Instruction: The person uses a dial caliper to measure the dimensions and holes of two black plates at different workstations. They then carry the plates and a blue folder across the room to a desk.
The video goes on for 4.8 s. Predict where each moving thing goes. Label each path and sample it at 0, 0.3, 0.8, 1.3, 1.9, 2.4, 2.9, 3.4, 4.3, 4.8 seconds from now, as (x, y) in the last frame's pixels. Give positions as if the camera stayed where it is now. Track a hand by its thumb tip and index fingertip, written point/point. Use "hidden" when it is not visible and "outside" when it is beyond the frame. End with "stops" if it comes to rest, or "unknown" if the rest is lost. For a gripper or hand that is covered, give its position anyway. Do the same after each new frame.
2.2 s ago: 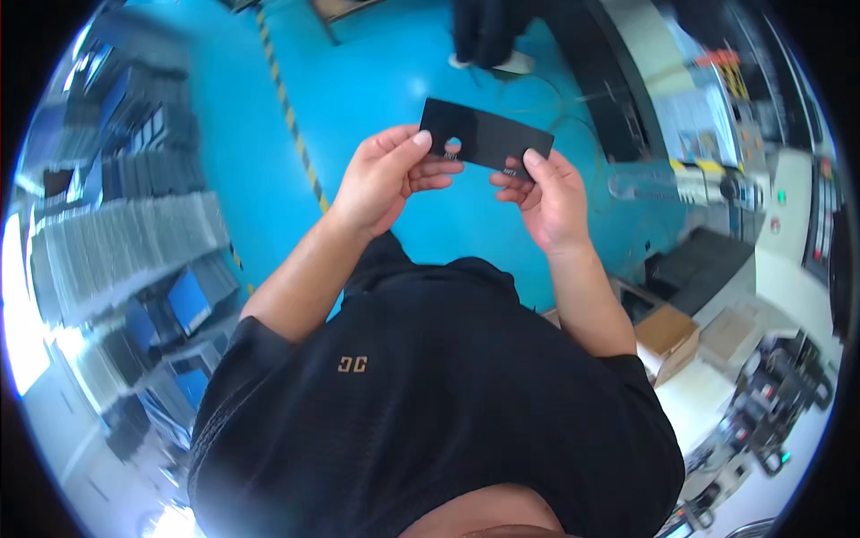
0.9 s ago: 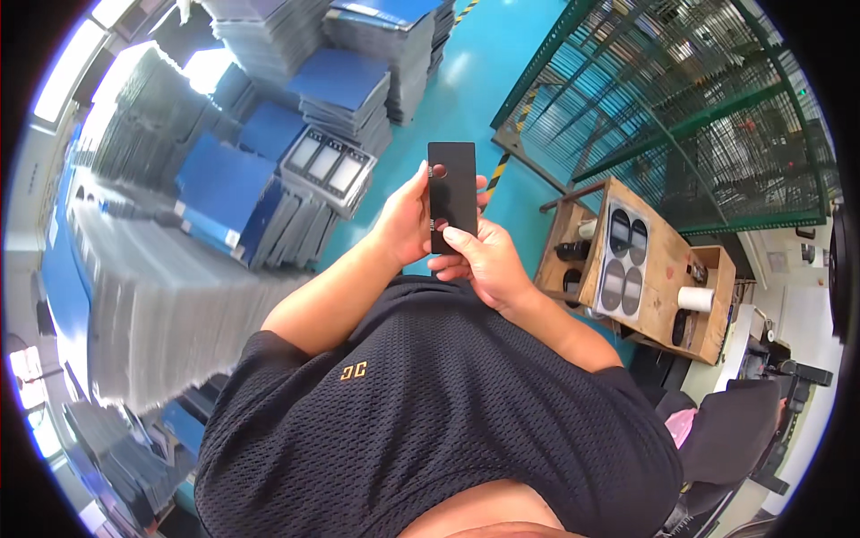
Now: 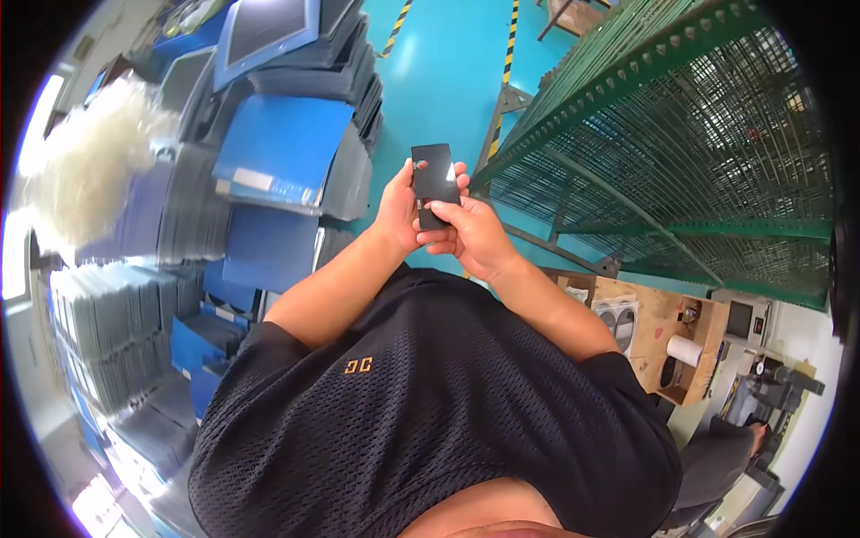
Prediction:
black plate with two holes: (434, 186) (438, 100) (471, 34) outside outside outside outside outside outside outside
orange air blow gun: hidden hidden hidden (749, 129) (749, 129) (749, 129) (749, 129) (749, 129) (742, 99) (699, 70)
left hand: (412, 159)/(451, 164) (421, 83)/(448, 82) (460, 22)/(482, 22) outside outside outside outside outside outside outside
right hand: (440, 200)/(426, 205) (477, 135)/(462, 145) (532, 222)/(537, 225) (494, 246)/(498, 249) (437, 235)/(440, 242) (468, 95)/(469, 104) (530, 60)/(526, 65) (674, 108)/(670, 107) (732, 101)/(732, 107) (697, 77)/(696, 85)

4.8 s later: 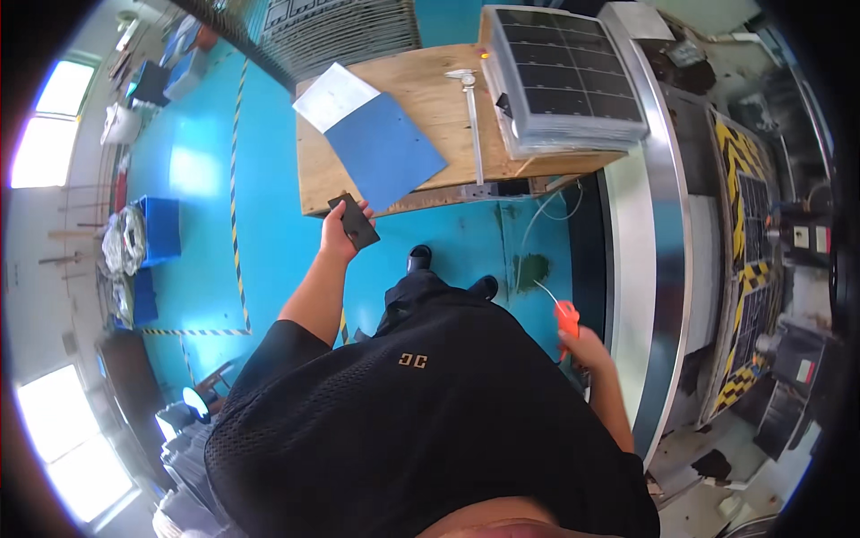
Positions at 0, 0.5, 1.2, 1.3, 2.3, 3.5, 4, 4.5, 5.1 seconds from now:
black plate with two holes: (353, 222) (365, 213) (385, 199) (384, 197) (313, 163) (316, 194) (388, 234) (293, 207) (242, 352)
orange air blow gun: (567, 323) (473, 268) (488, 304) (589, 297) (557, 473) (721, 376) (668, 409) hidden hidden
blue folder with white sheet: (374, 137) (374, 137) (374, 137) (374, 137) (374, 137) (374, 137) (384, 134) (365, 135) (287, 159)
left hand: (346, 199)/(357, 192) (363, 206)/(363, 203) (402, 158)/(397, 164) (406, 158)/(402, 164) (159, 161)/(154, 236) (334, 169)/(344, 168) (390, 200)/(392, 207) (310, 166)/(324, 164) (228, 327)/(243, 328)
right hand: (559, 339)/(562, 345) (470, 292)/(495, 286) (485, 327)/(504, 333) (575, 309)/(579, 324) (558, 456)/(546, 451) (711, 339)/(698, 338) (504, 334)/(512, 331) (411, 108)/(399, 131) (270, 162)/(271, 155)

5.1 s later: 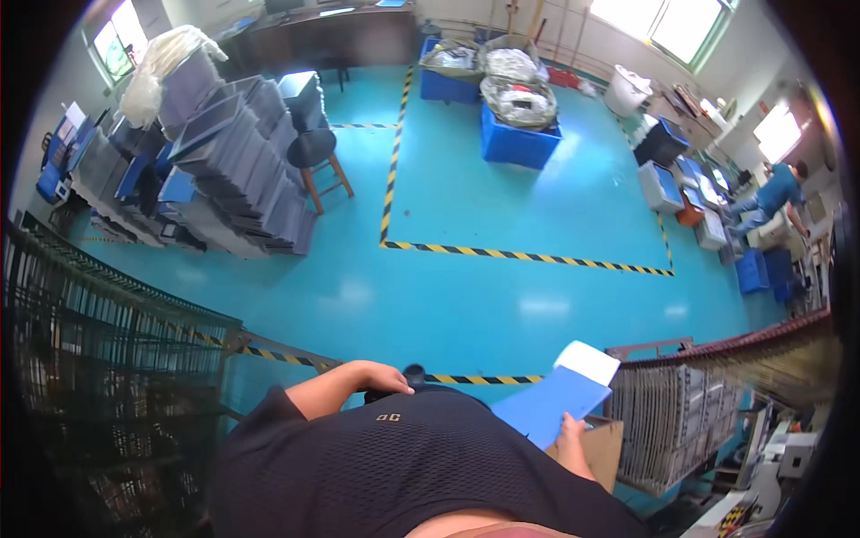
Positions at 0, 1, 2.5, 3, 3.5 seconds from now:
black plate with two holes: (376, 397) (345, 149) (339, 11) (354, 8) (365, 5)
blue folder with white sheet: (558, 397) (395, 92) (345, 3) (393, 0) (409, 28)
left hand: (411, 393)/(405, 395) (363, 124)/(359, 132) (345, 5)/(346, 9) outside (374, 8)/(380, 4)
right hand: (564, 410)/(570, 404) (423, 77)/(424, 75) (391, 26)/(396, 37) outside (403, 15)/(406, 19)

